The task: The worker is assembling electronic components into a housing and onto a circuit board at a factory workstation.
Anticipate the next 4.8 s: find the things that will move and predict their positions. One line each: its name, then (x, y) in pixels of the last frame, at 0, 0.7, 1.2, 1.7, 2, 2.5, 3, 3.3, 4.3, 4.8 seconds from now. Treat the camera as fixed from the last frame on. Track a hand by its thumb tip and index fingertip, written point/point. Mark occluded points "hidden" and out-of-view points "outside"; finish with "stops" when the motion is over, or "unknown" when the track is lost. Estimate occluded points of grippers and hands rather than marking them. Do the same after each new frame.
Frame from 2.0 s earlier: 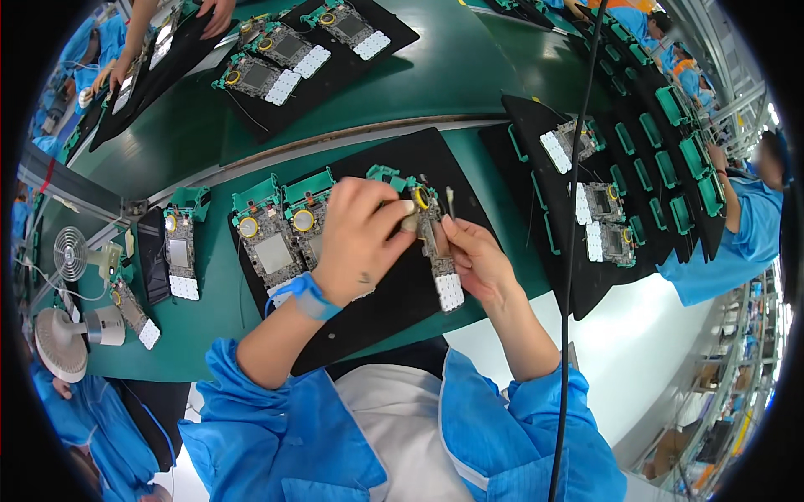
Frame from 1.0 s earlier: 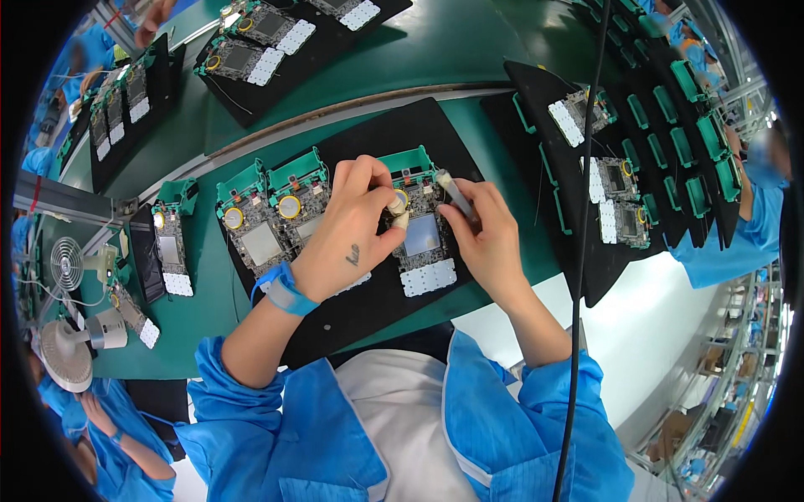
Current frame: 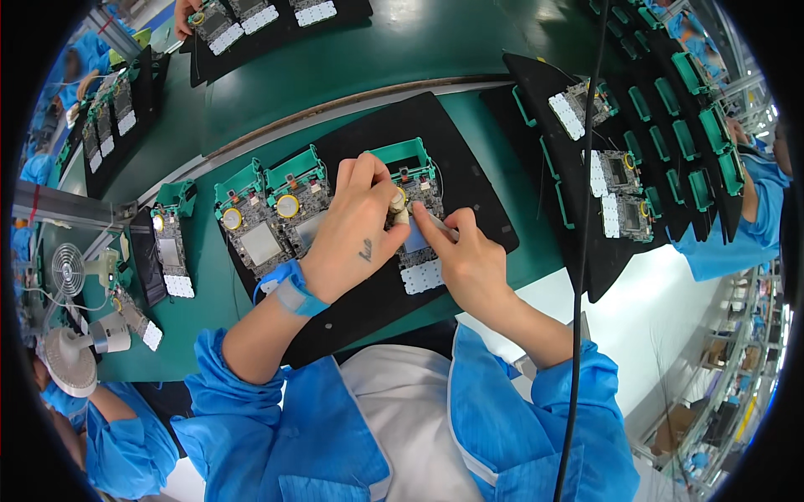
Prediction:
metal tweezers with taped end: (436, 222) (511, 191) (497, 108) (654, 233) (629, 255) (552, 213) (356, 220) (334, 214) (314, 252) (326, 237)
black foam tray: (367, 230) (362, 225) (342, 157) (294, 31) stops
black foam tray: (593, 178) (593, 178) (593, 178) (593, 178) (594, 177) (407, 213) (374, 234) stops
circuit board with green housing: (255, 232) (255, 232) (235, 173) (246, 43) stops
circuit board with green housing: (300, 205) (300, 205) (288, 141) (277, 17) stops
circuit board with green housing: (417, 221) (419, 213) (381, 126) outside stops
circuit board with green housing: (582, 107) (582, 107) (582, 107) (582, 107) (582, 105) (358, 176) (312, 235) (311, 236) (308, 260) (303, 261)
circuit board with green housing: (616, 172) (616, 172) (616, 172) (616, 172) (611, 173) (422, 205) (336, 217) stops
circuit board with green housing: (629, 216) (629, 216) (629, 216) (629, 216) (628, 217) (488, 206) (445, 174) stops
left hand: (396, 228)/(388, 207) (253, 287)/(227, 272) (225, 200)/(227, 184) (360, 55)/(325, 35) (533, 84)/(525, 74) (275, 254)/(271, 234) (277, 298)/(281, 289) (287, 257)/(286, 237) (299, 268)/(287, 252) (298, 269)/(283, 251)
right hand: (450, 241)/(419, 207) (490, 202)/(503, 196) (479, 123)/(481, 120) (641, 230)/(644, 237) (616, 249)/(615, 256) (529, 235)/(557, 194) (366, 237)/(366, 217) (327, 224)/(326, 211) (322, 255)/(312, 244) (325, 249)/(316, 230)

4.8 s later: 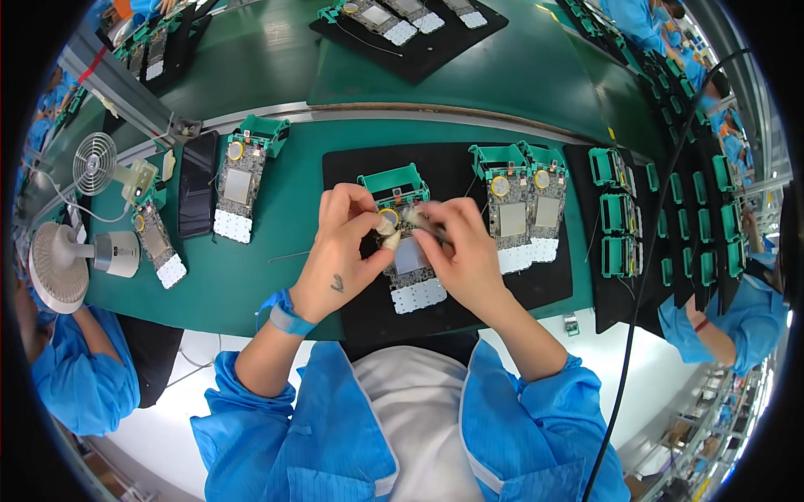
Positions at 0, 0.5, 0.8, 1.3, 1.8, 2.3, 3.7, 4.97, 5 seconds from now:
metal tweezers with taped end: (427, 226) (429, 240) (426, 248) (508, 208) (505, 198) (487, 214) (483, 237) (479, 246) (479, 246)
circuit board with green housing: (403, 241) (406, 241) (403, 238) (401, 218) (365, 199) stops
circuit board with green housing: (507, 210) (507, 210) (507, 210) (517, 211) (495, 221) (503, 243) (470, 247) stops
left hand: (385, 248)/(382, 226) (382, 250)/(380, 229) (382, 248)/(379, 228) (418, 277)/(434, 245) (433, 228)/(442, 207) (456, 219)/(461, 196) (435, 246)/(447, 233) (429, 254)/(433, 234) (429, 254)/(432, 234)
right hand: (421, 236)/(420, 216) (441, 261)/(420, 234) (434, 268)/(406, 235) (495, 218)/(521, 195) (497, 207)/(493, 211) (490, 218)/(475, 235) (470, 244)/(478, 244) (485, 264)/(477, 239) (484, 265)/(475, 241)

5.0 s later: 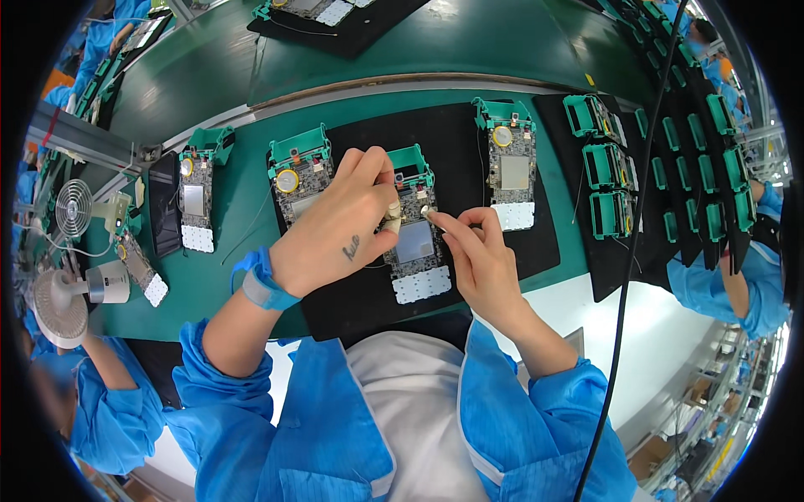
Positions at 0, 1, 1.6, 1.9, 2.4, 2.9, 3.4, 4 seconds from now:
metal tweezers with taped end: (440, 221) (529, 159) (516, 177) (508, 195) (488, 191) (502, 198) (494, 216) (552, 211)
circuit board with green housing: (301, 182) (301, 182) (301, 182) (301, 182) (301, 182) (301, 182) (301, 182) (298, 213)
circuit board with green housing: (413, 228) (380, 169) (380, 169) (380, 169) (380, 169) (380, 169) (380, 169) (371, 203)
circuit board with green housing: (510, 166) (511, 180) (509, 202) (488, 206) (485, 208) (485, 206) (481, 208) (465, 207)
left hand: (382, 237)/(380, 215) (447, 192)/(455, 167) (459, 185)/(467, 163) (449, 206)/(459, 187) (457, 204)/(463, 185) (459, 205)/(460, 189) (458, 208)/(456, 192) (299, 245)/(272, 221)
right hand: (450, 240)/(433, 215) (520, 164)/(503, 171) (506, 183)/(489, 192) (490, 207)/(504, 187) (485, 198)/(489, 187) (505, 211)/(500, 190) (497, 237)/(481, 206) (530, 218)/(545, 213)

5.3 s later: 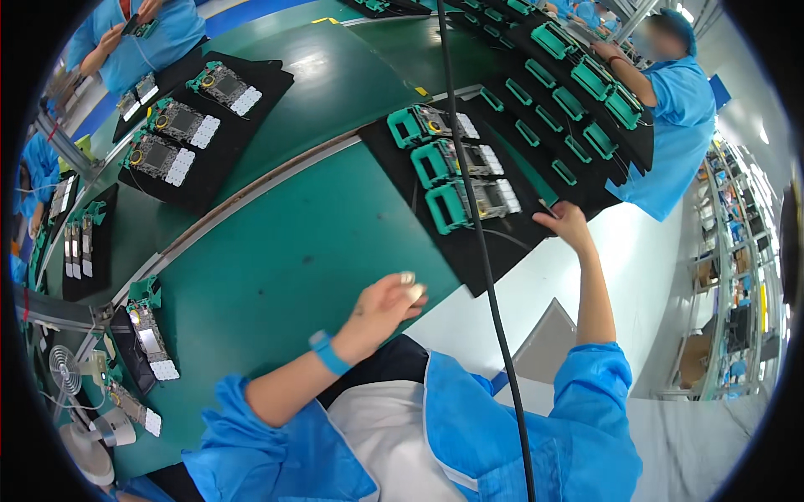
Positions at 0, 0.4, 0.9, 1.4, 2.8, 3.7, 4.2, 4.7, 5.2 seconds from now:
metal tweezers with taped end: (549, 208) (479, 324) (341, 264) (310, 272) (315, 275) (321, 290) (355, 236) (352, 252) (328, 270)
black foam tray: (459, 195) (392, 252) (334, 275) stops
circuit board with green housing: (471, 203) (381, 261) (302, 280) (294, 292) (288, 305) (289, 299) (241, 278) stops
circuit board with green housing: (455, 162) (403, 218) (335, 233) (335, 233) (335, 233) (335, 233) (326, 260) (322, 277) (318, 279)
circuit board with green housing: (431, 125) (421, 171) (380, 202) stops
left hand: (417, 290)/(415, 279) (331, 290)/(323, 274) (260, 314)/(257, 297) (279, 292)/(258, 275) (285, 313)/(275, 297) (294, 313)/(287, 287) (291, 288)/(284, 271) (300, 282)/(296, 265) (311, 280)/(309, 256)
right hand: (536, 220)/(555, 219) (480, 339)/(490, 323) (354, 271)/(343, 255) (308, 274)/(305, 293) (322, 282)/(309, 264) (342, 294)/(320, 274) (343, 252)/(344, 247) (345, 269)/(346, 255) (337, 269)/(328, 258)

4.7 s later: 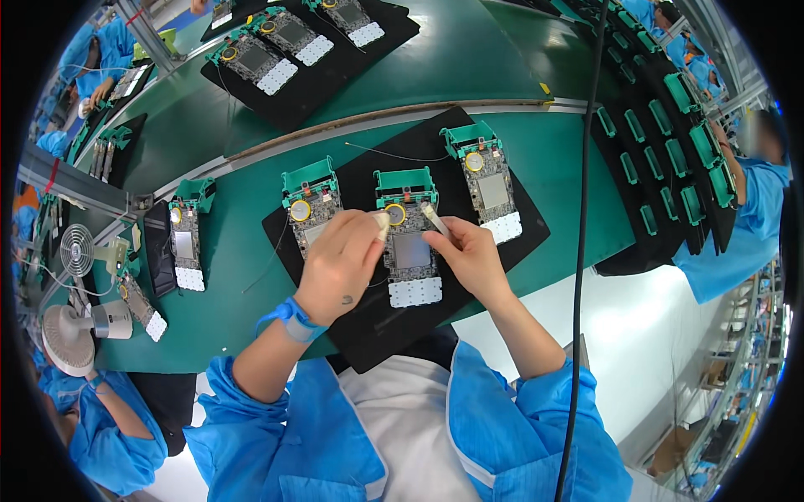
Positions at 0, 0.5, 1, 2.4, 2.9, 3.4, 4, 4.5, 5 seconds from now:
metal tweezers with taped end: (436, 221) (409, 232) (435, 220) (506, 174) (499, 190) (492, 208) (489, 214) (486, 223) (474, 218)
circuit board with green housing: (410, 238) (409, 241) (410, 240) (386, 199) stops
circuit board with green housing: (486, 182) (486, 182) (486, 182) (482, 197) (492, 207) (490, 219) (484, 221) (470, 226) (470, 226)
left hand: (376, 235)/(380, 216) (388, 236)/(397, 212) (386, 243)/(389, 224) (430, 224)/(438, 198) (465, 202)/(476, 173) (454, 214)/(469, 185) (454, 208)/(466, 185) (445, 221)/(452, 206) (451, 225)/(451, 208)
right hand: (423, 236)/(427, 222) (417, 234)/(413, 220) (434, 230)/(431, 207) (499, 184)/(489, 191) (491, 214)/(480, 218) (498, 217)/(486, 230) (492, 223)/(477, 237) (481, 226)/(486, 207) (475, 225)/(479, 211)

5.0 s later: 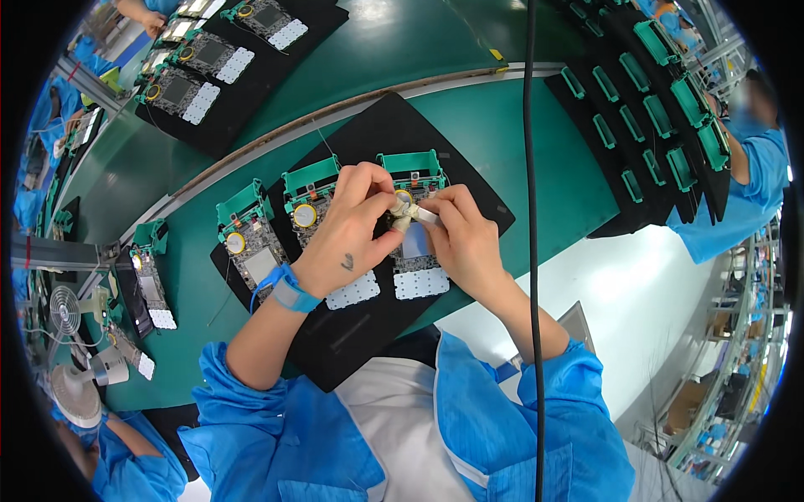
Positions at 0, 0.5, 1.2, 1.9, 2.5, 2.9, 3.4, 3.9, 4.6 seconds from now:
metal tweezers with taped end: (425, 216) (446, 216) (442, 235) (441, 221) (439, 229) (430, 206) (443, 191) (445, 211) (440, 184)
left hand: (396, 229)/(393, 211) (396, 231)/(388, 213) (396, 228)/(390, 210) (396, 227)/(389, 208) (400, 224)/(392, 209) (397, 222)/(392, 201) (398, 224)/(394, 202) (402, 223)/(399, 202) (382, 231)/(371, 211)
right hand: (426, 222)/(428, 207) (456, 235)/(439, 214) (454, 255)/(422, 222) (458, 239)/(433, 214) (453, 248)/(424, 221) (430, 217)/(430, 198) (452, 207)/(447, 186) (453, 225)/(448, 207) (425, 199)/(422, 190)

